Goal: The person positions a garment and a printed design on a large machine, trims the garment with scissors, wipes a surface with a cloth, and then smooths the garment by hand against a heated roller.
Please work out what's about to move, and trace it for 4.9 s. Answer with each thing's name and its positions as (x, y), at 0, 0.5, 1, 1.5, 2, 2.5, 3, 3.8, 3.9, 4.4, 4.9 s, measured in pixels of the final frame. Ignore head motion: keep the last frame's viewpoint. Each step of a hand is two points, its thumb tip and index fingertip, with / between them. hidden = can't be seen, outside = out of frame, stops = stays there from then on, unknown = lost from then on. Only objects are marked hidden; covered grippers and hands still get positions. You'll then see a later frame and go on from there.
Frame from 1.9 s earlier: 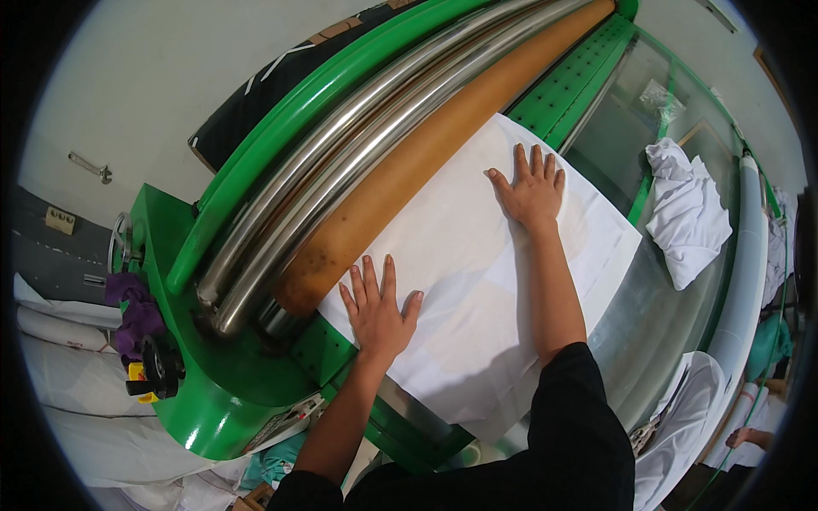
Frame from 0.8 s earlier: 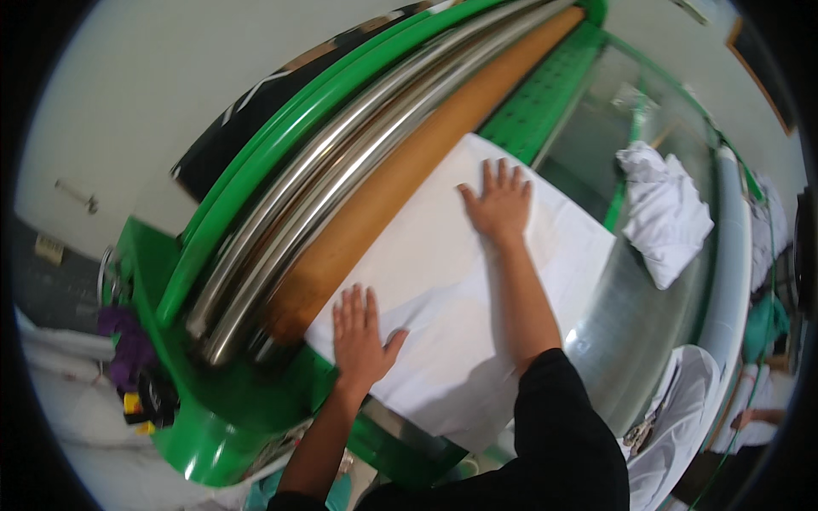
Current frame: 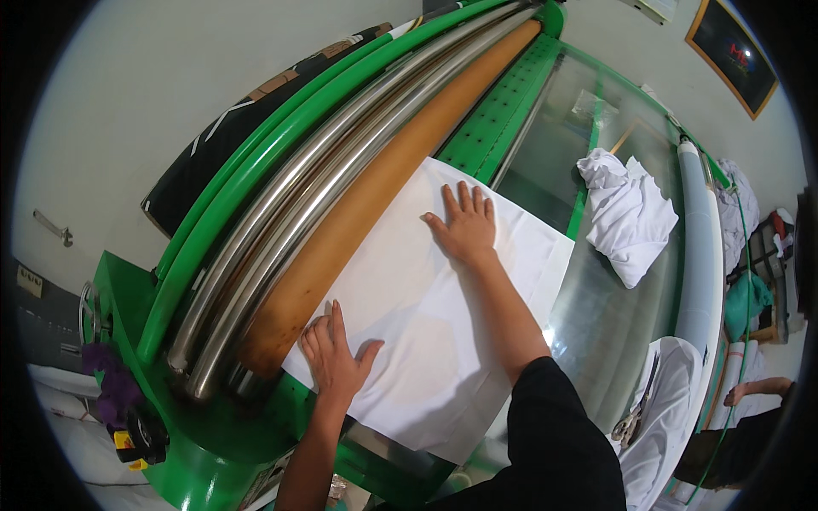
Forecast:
left hand: (376, 346)/(335, 307) (383, 340)/(346, 303) (386, 346)/(347, 305) (405, 359)/(373, 318) (428, 388)/(402, 347) (412, 357)/(376, 324) (405, 344)/(374, 309) (396, 342)/(361, 308) (395, 342)/(361, 307) (387, 337)/(354, 303) (372, 322)/(341, 292)

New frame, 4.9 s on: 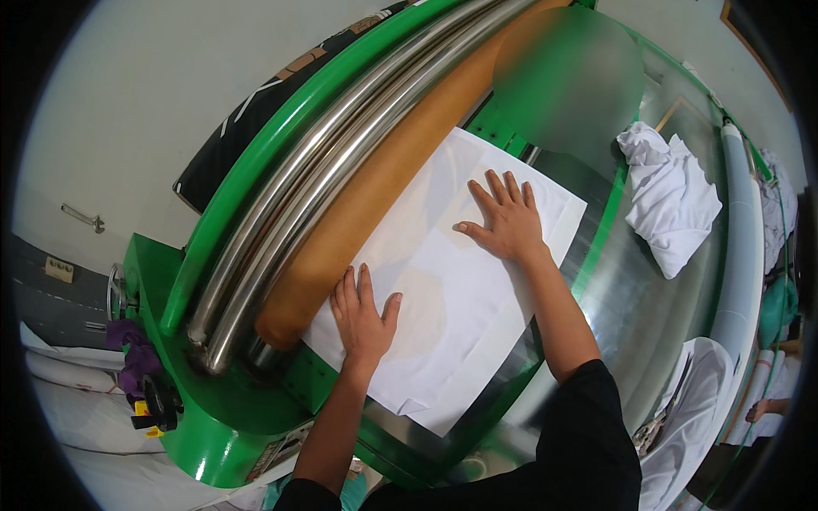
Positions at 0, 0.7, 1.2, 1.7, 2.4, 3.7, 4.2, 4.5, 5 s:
white garment panel on printed transfer paper: (444, 276) (441, 273) (437, 274) (436, 272) (433, 272) (433, 268) (427, 268) stops

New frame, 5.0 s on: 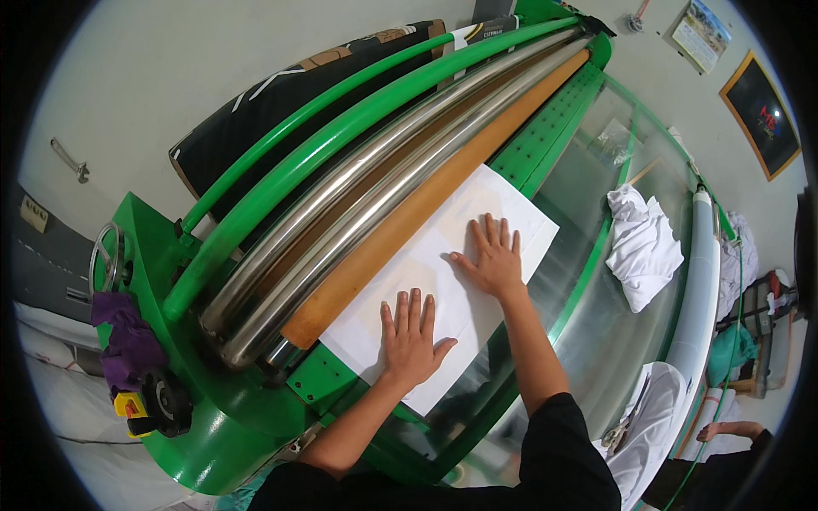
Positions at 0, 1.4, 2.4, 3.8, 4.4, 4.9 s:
left hand: (454, 340)/(429, 299) (458, 334)/(445, 294) (456, 334)/(428, 288) (450, 331)/(430, 284) (445, 331)/(428, 285) (444, 335)/(425, 290)
right hand: (452, 257)/(478, 219) (530, 279)/(558, 266) (446, 229)/(484, 204) unknown

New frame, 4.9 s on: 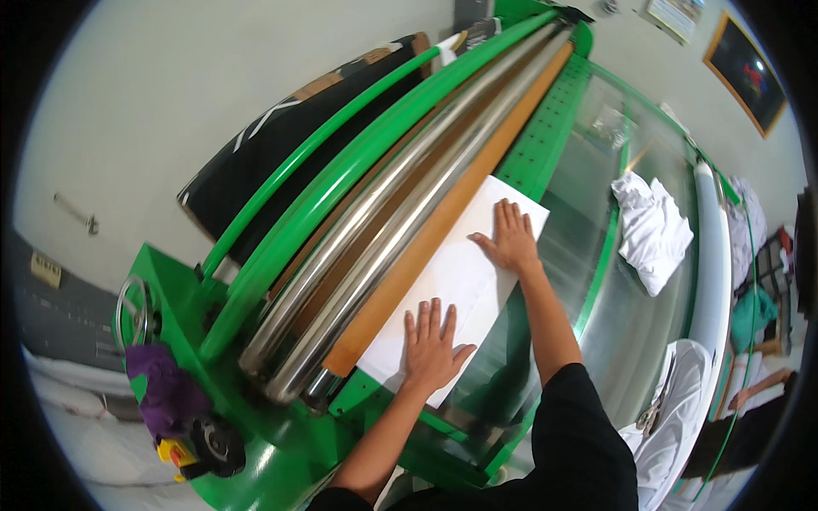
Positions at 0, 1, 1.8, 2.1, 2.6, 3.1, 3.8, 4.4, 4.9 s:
left hand: (473, 345)/(450, 305) (451, 353)/(429, 314) (463, 361)/(434, 319) (468, 360)/(434, 317) (476, 357)/(431, 322) (467, 358)/(431, 318) (467, 361)/(432, 313) (453, 353)/(420, 311) (490, 416)/(473, 369)
right hand: (473, 236)/(503, 202) (455, 240)/(485, 204) (457, 250)/(489, 204) (467, 254)/(487, 202) (466, 253)/(491, 201) (462, 251)/(487, 202) (470, 247)/(488, 207) (487, 314)/(530, 275) (550, 451)/(583, 437)

